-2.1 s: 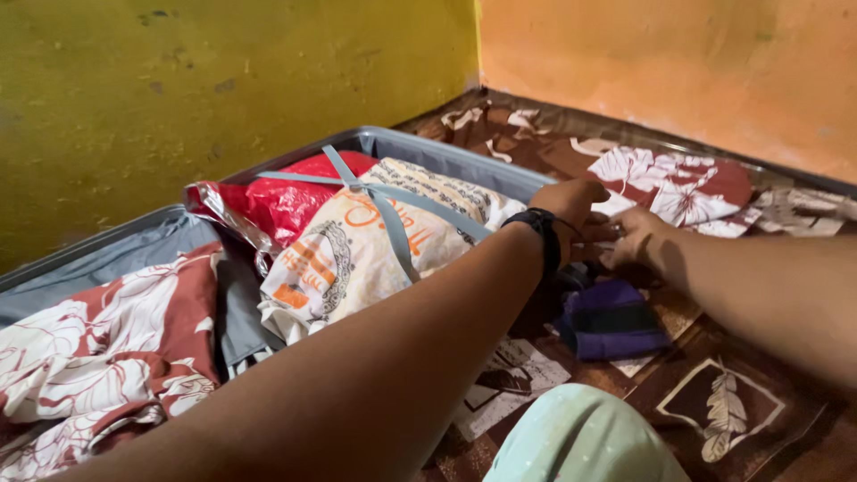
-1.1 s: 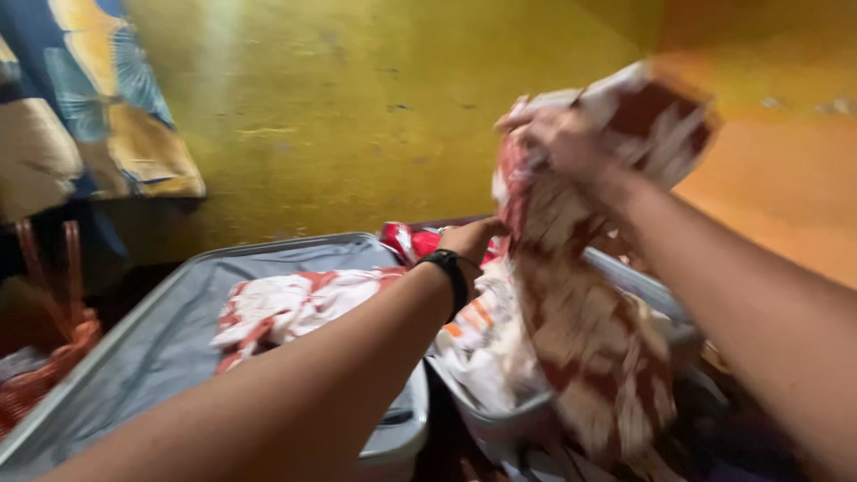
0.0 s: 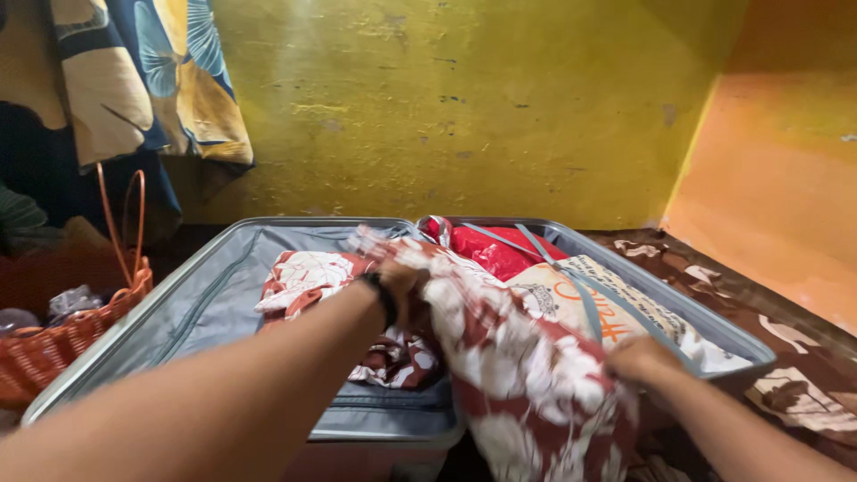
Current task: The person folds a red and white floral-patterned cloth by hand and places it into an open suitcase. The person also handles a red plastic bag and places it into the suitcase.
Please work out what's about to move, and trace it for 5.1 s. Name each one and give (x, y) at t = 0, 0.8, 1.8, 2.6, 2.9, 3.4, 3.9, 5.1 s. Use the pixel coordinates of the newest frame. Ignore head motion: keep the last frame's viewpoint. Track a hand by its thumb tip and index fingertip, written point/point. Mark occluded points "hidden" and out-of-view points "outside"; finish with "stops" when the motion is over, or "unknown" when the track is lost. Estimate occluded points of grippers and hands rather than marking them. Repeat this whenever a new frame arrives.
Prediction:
red and white floral shirt: (321, 288) (355, 320) (435, 222) (468, 224) (542, 189) (487, 301) (481, 254) (438, 300)
red and white floral trousers: (522, 361) (518, 280) (507, 362) stops
left hand: (438, 283)/(436, 286) (316, 346)/(273, 333) (440, 67)/(445, 62) (359, 246)/(353, 253) (338, 212)/(338, 219) (374, 256)/(371, 255) (363, 286)/(359, 280) (293, 265)/(312, 264)
right hand: (605, 371)/(608, 373) (602, 309)/(615, 276) (472, 163)/(449, 173) (569, 172)/(546, 171) (693, 213)/(676, 208) (564, 293)/(573, 282) (578, 239)/(576, 235) (437, 263)/(436, 271)

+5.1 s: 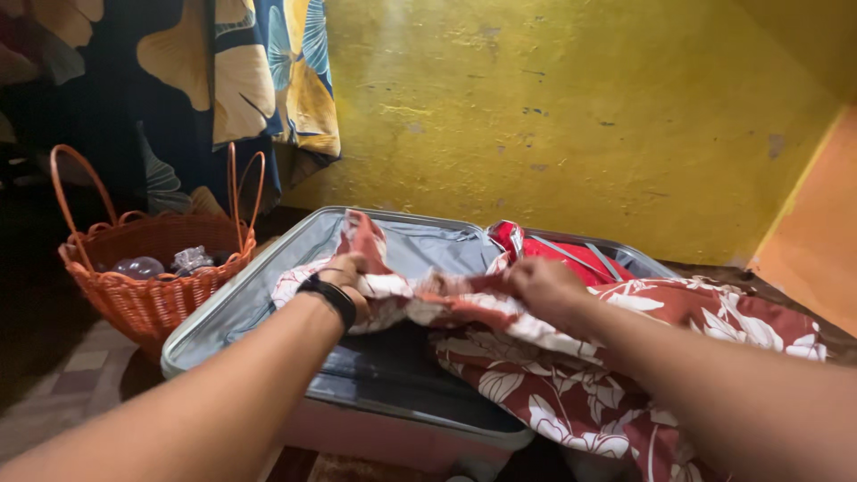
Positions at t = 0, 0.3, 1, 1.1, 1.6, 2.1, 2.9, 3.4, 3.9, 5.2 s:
red and white floral shirt: (516, 315) (560, 237) (579, 259) (576, 259) (550, 298) (548, 294) (547, 276) (542, 280) (545, 289) (483, 284)
left hand: (374, 260)/(390, 262) (356, 178)/(370, 176) (354, 202)/(343, 209) (388, 204)/(377, 212) (513, 56)/(531, 76) (496, 186)/(473, 175) (493, 107)/(469, 114) (468, 176)/(442, 122) (443, 183)/(409, 163) (417, 330)/(393, 331)
right hand: (516, 277)/(512, 286) (643, 155)/(642, 170) (740, 85)/(728, 90) (708, 75)/(689, 78) (488, 166)/(473, 152) (584, 211)/(575, 190) (618, 194)/(602, 186) (746, 197)/(741, 210) (682, 164)/(642, 180) (646, 355)/(653, 360)

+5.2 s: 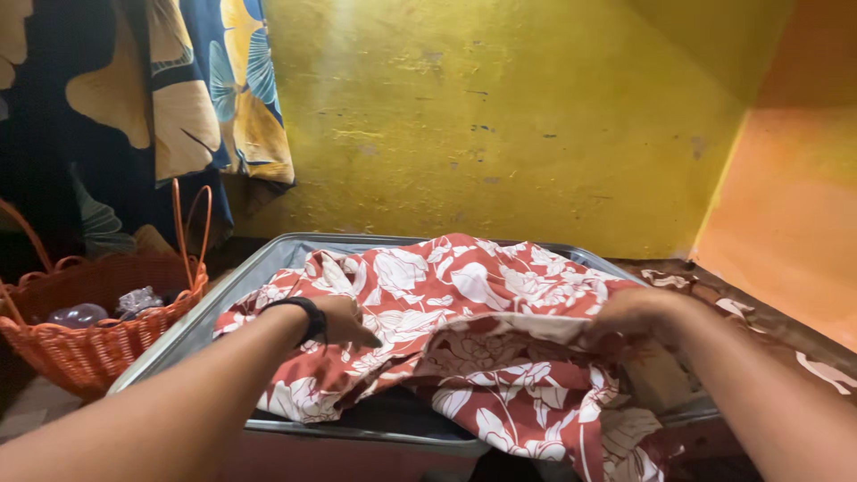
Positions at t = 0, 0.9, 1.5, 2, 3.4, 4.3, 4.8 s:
red and white floral shirt: (435, 295) (459, 298) (430, 295) (456, 308) (455, 300) (472, 278) (476, 307)
left hand: (377, 347)/(354, 351) (406, 332)/(403, 315) (375, 356)/(356, 336) (405, 349)/(397, 341) (393, 381)/(374, 374) (221, 190)/(217, 191) (341, 203)/(341, 185)
right hand: (586, 340)/(593, 344) (607, 322)/(599, 335) (611, 281)/(600, 290) (642, 276)/(627, 281) (672, 251)/(654, 254) (725, 279)/(736, 303) (645, 217)/(648, 229)

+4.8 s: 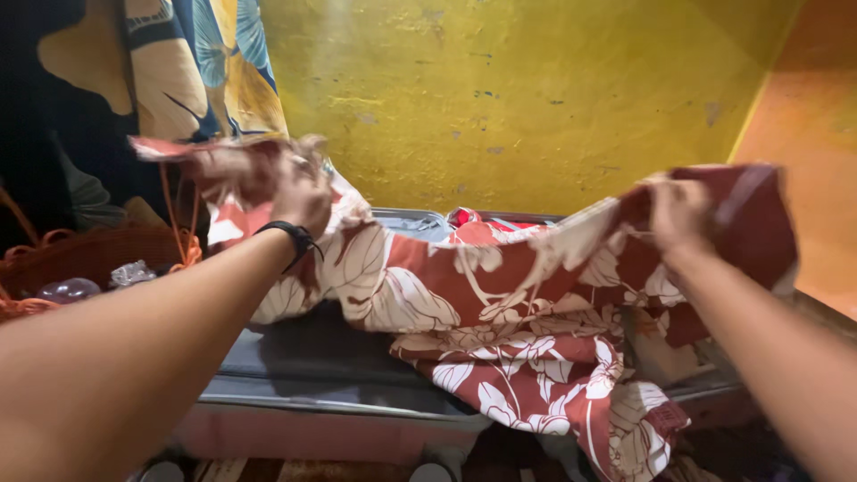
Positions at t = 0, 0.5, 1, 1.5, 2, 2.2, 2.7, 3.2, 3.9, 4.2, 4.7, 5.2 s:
red and white floral shirt: (469, 274) (464, 291) (465, 288) (460, 275) (449, 289) (450, 306) (450, 316) (447, 300) (469, 353) (469, 353) (471, 365) (490, 346)
left hand: (321, 163)/(321, 143) (355, 307)/(363, 253) (418, 338)/(410, 380) (325, 271)/(330, 268) (294, 308)/(305, 306) (311, 353)/(305, 366) (383, 358)/(380, 340) (348, 337)/(357, 336) (414, 308)/(420, 311) (403, 285)/(412, 271) (390, 305)/(407, 283) (368, 297)/(376, 272)
right hand: (653, 177)/(656, 190) (589, 328)/(598, 321) (676, 282)/(737, 253) (676, 281)/(681, 293) (703, 308)/(724, 319) (718, 337)/(755, 346) (594, 300)/(599, 291) (542, 339)/(525, 332) (538, 284)/(533, 285) (505, 288)/(497, 266) (518, 304)/(497, 273) (557, 251)/(550, 245)

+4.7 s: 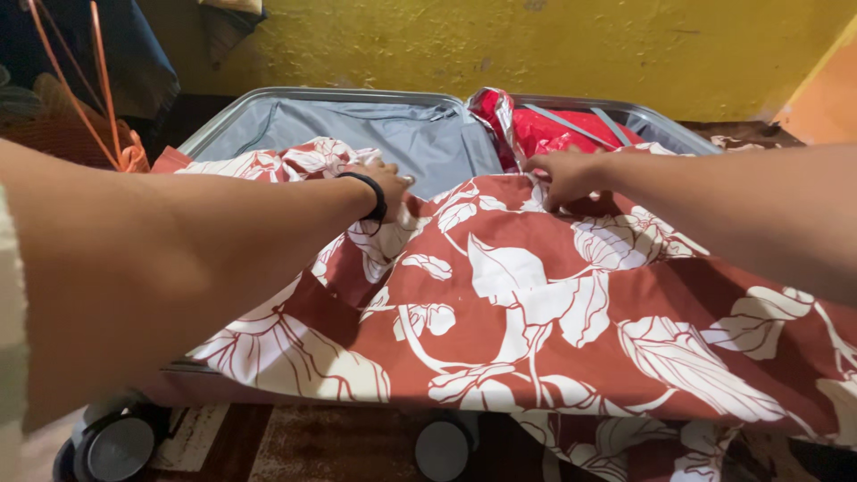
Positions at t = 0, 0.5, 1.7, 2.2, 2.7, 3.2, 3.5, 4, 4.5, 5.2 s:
red and white floral shirt: (489, 295) (528, 292) (484, 326) (489, 311) (481, 315) (475, 324) (488, 315) (480, 313) (474, 316) (492, 329)
left hand: (389, 209)/(411, 182) (358, 201)/(367, 167) (357, 196)/(341, 176) (158, 23)/(185, 27) (133, 34)/(154, 47) (312, 129)/(286, 118) (382, 141)/(345, 120) (284, 112)/(296, 124) (163, 118)/(192, 91) (212, 153)/(236, 150)
right hand: (550, 211)/(525, 169) (623, 140)/(614, 131) (496, 291)/(492, 245) (510, 290)/(513, 244) (509, 292)/(512, 248) (511, 297)/(513, 252) (515, 297)/(514, 254) (512, 299)/(511, 256) (513, 297)/(517, 255) (519, 304)/(523, 261)

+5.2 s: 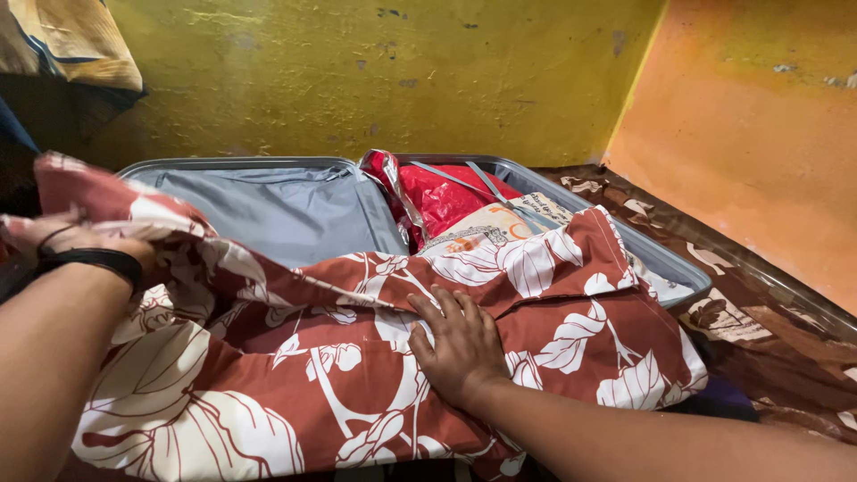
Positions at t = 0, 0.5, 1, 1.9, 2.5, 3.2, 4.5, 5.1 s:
red and white floral shirt: (382, 348) (371, 348) (369, 322) (337, 321) (364, 302) (385, 311) (365, 321) (361, 306)
left hand: (104, 226)/(131, 222) (134, 235)/(151, 231) outside/(6, 192) (59, 100)/(67, 96) (321, 299)/(329, 244) (271, 223)/(261, 218) (146, 255)/(135, 261) (85, 279)/(76, 285)
right hand: (413, 330)/(414, 294) (408, 332)/(410, 293) (407, 316)/(410, 283) (238, 327)/(244, 304) (512, 244)/(465, 233) (496, 204)/(475, 218) (426, 268)/(446, 278) (498, 205)/(487, 204)

